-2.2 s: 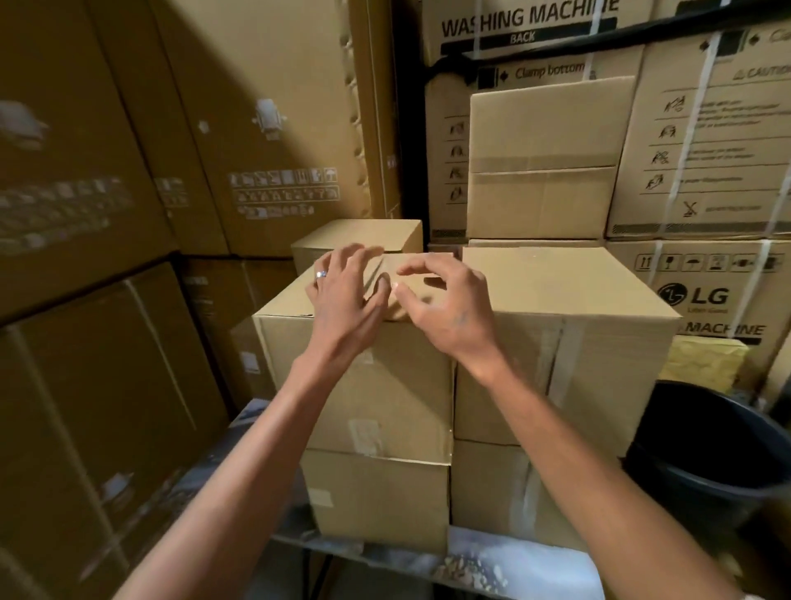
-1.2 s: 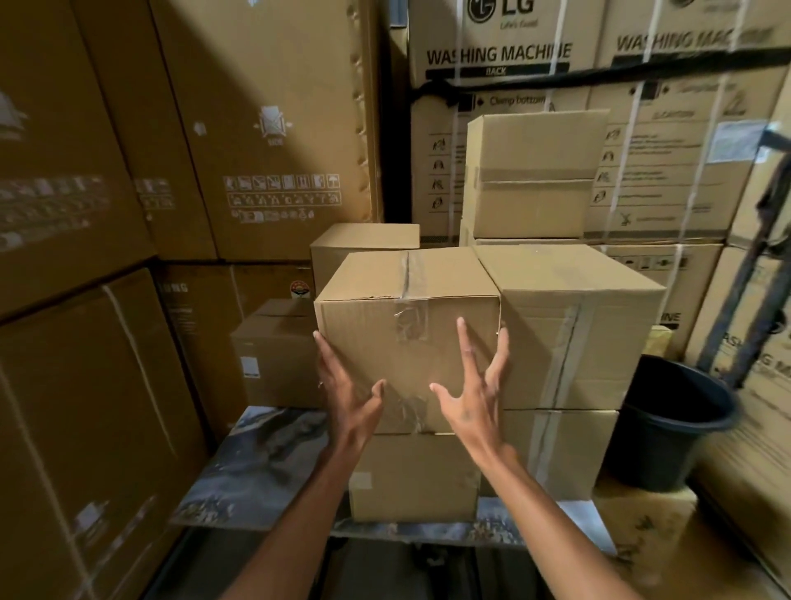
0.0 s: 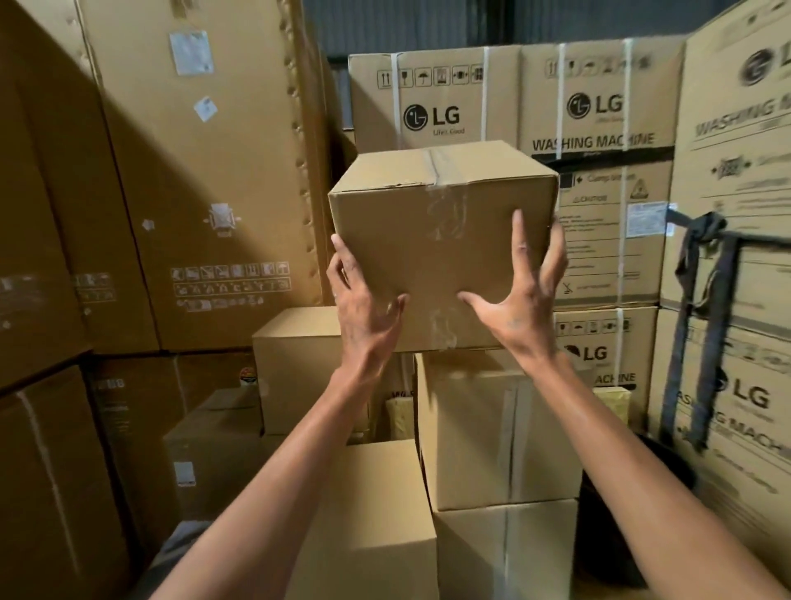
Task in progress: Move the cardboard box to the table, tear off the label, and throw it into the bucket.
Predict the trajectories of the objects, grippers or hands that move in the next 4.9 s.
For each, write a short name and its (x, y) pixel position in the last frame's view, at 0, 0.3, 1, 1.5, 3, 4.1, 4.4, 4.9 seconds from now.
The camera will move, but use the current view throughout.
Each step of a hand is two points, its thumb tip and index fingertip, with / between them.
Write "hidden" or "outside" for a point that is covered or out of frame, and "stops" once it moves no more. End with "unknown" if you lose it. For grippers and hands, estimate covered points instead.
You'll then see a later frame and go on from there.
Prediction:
cardboard box with clear tape: (445, 247) (485, 267) (506, 282) (513, 271) stops
cardboard box with dark top seam: (213, 455) (213, 455) (213, 455) (213, 455) (209, 431) (207, 446) (201, 454) (173, 507)
left hand: (412, 292)/(333, 238) (449, 304)/(391, 240) (456, 347)/(421, 291) (325, 448)/(307, 409) (160, 456)/(155, 443) (168, 465)/(155, 445) (159, 481)/(142, 459) (111, 546)/(110, 509)
right hand: (461, 289)/(524, 214) (501, 294)/(562, 218) (507, 306)/(540, 274) (352, 423)/(365, 387) (194, 461)/(223, 432) (203, 467)/(225, 446) (202, 479)/(223, 458) (186, 528)/(212, 506)

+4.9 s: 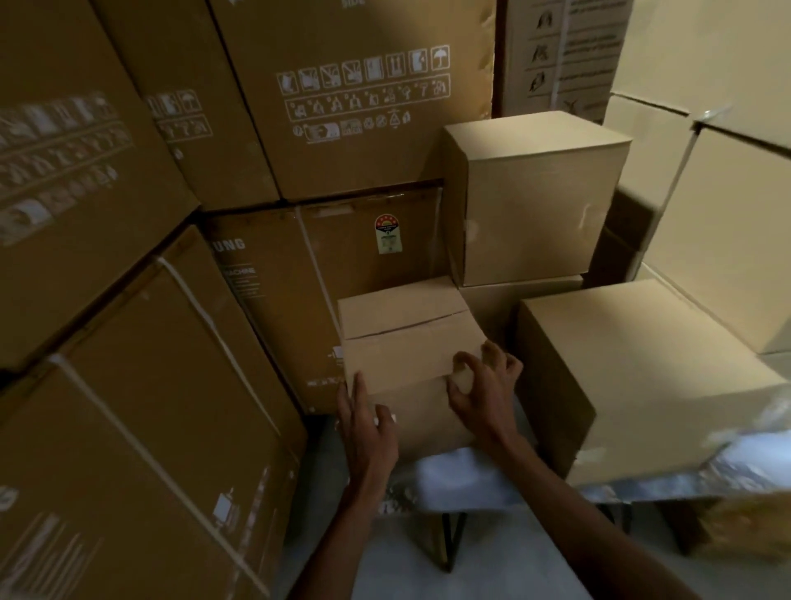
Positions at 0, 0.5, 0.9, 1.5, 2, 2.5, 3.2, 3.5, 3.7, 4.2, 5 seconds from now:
cardboard box with dark top seam: (410, 365) (445, 400) (455, 393) (456, 393) (452, 390) (449, 389) (443, 385) (443, 387) (442, 389) (442, 393) (444, 401)
white barcode label: (360, 327) (360, 327) (360, 327) (410, 454) (411, 453) (413, 456) (428, 458) (439, 450) (435, 455) (429, 459) (442, 481)
left hand: (382, 407)/(359, 373) (406, 442)/(412, 417) (417, 434)/(419, 406) (413, 434)/(423, 407) (408, 431)/(421, 405) (410, 434)/(423, 407) (408, 432)/(421, 406) (408, 432)/(422, 406) (410, 431)/(422, 407) (408, 430)/(421, 406) (430, 435)/(423, 408)
right hand: (448, 385)/(460, 363) (499, 427)/(513, 390) (417, 507)/(449, 456) (407, 489)/(456, 451) (410, 480)/(453, 445) (400, 478)/(442, 449) (422, 476)/(446, 452) (423, 476)/(462, 439) (420, 483)/(461, 438) (442, 489)/(445, 477) (462, 497)/(459, 489)

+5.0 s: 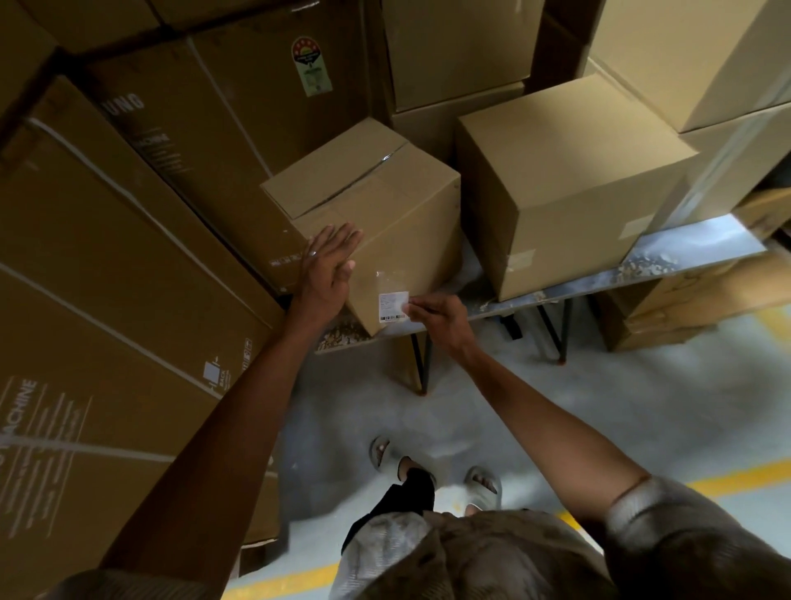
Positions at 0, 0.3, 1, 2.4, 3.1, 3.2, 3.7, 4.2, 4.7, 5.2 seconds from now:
white barcode label: (393, 307) (417, 304) (555, 333) outside outside outside outside hidden hidden hidden
left hand: (361, 250)/(358, 234) (349, 261)/(357, 232) (490, 324)/(504, 305) outside outside outside outside outside (748, 195)/(750, 167) (549, 253)/(554, 227)
right hand: (406, 309)/(403, 305) (431, 314)/(427, 306) (573, 346)/(571, 338) outside outside outside outside outside outside (612, 202)/(609, 204)

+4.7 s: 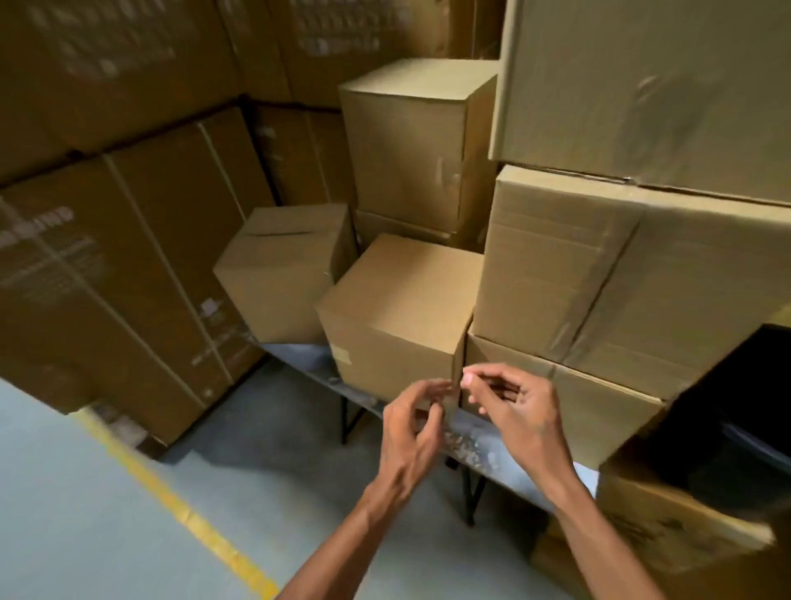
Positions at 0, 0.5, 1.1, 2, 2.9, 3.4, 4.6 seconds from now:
cardboard box with dark top seam: (287, 272) (287, 272) (298, 269) (286, 260) (291, 171) (323, 145) (440, 238)
left hand: (434, 406)/(450, 385) (263, 334)/(272, 320) (236, 238)/(242, 224) (238, 232)/(231, 215) (164, 141)/(169, 109) (148, 92)/(168, 65) (268, 135)/(296, 104)
right hand: (469, 380)/(465, 376) (284, 322)/(279, 321) (283, 243)/(295, 235) (250, 231)/(283, 209) (193, 176)/(251, 135) (201, 114)/(262, 69) (383, 123)/(391, 135)

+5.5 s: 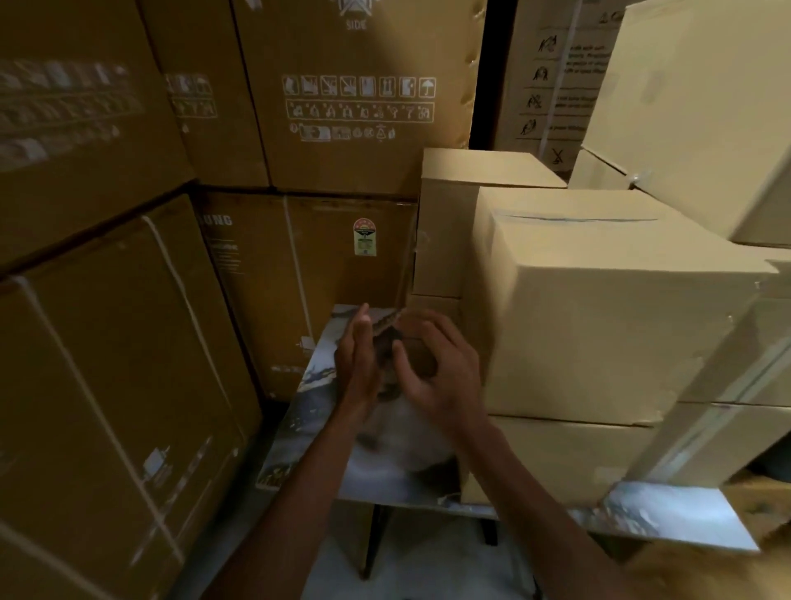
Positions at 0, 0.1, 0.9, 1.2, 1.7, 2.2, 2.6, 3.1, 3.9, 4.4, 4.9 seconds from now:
plain cube-shaped cardboard box: (460, 204) (460, 204) (460, 204) (460, 204) (447, 222) (437, 224) (427, 222) (415, 228) (406, 229) (398, 233) (382, 260)
low cardboard box with flap seam: (433, 308) (433, 308) (433, 308) (407, 322) (393, 316) (391, 326) (381, 319) (382, 331) (373, 326) (361, 338) (349, 383)
left hand: (367, 310)/(368, 303) (359, 313)/(362, 303) (408, 298)/(405, 293) (408, 295)/(405, 290) (382, 291)/(392, 279) (396, 312)/(393, 308) (367, 294)/(367, 283) (369, 311)/(358, 305) (346, 303)/(331, 282) (337, 319)/(314, 297) (330, 384)/(289, 340)
right hand: (396, 347)/(399, 323) (390, 340)/(393, 320) (411, 287)/(434, 282) (411, 294)/(425, 279) (391, 301)/(426, 286) (399, 303)/(436, 288) (375, 306)/(398, 285) (377, 320)/(403, 302) (383, 323)/(429, 308) (360, 328)/(412, 308) (344, 378)/(398, 350)

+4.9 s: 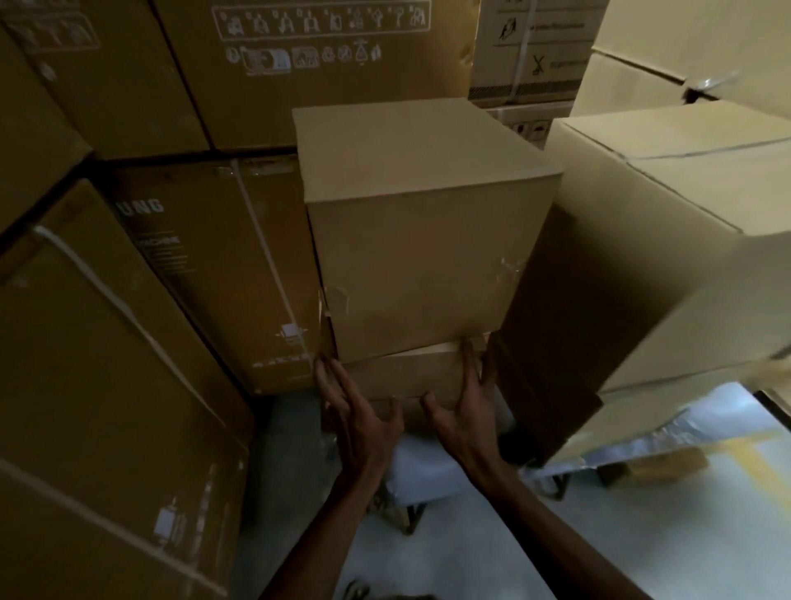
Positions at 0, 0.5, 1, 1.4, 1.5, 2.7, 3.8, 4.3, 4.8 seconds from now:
cardboard box with dark top seam: (655, 241) (655, 241) (655, 241) (637, 242) (629, 236) (550, 156) (599, 148) stops
cardboard box with tape patches: (606, 408) (606, 408) (606, 408) (581, 396) (578, 388) (538, 280) (562, 278) stops
plain cube-shaped cardboard box: (420, 233) (408, 255) (379, 268) (379, 268) (379, 268) (379, 268) (379, 268) (407, 256) (379, 263)
low cardboard box with flap seam: (408, 386) (435, 423) (422, 428) stops
left hand: (400, 400)/(331, 359) (414, 420)/(348, 399) (635, 523)/(612, 467) (635, 475)/(611, 416) (643, 445)/(603, 402) (553, 309)/(527, 283) (584, 377)/(565, 326) (479, 391)/(381, 371) (447, 408)/(345, 393)
right hand: (423, 391)/(471, 340) (460, 450)/(503, 370) (635, 478)/(660, 434) (632, 439)/(672, 386) (638, 431)/(665, 379) (561, 302)/(575, 250) (566, 335)/(548, 309) (530, 325)/(549, 265) (487, 372)/(510, 298)

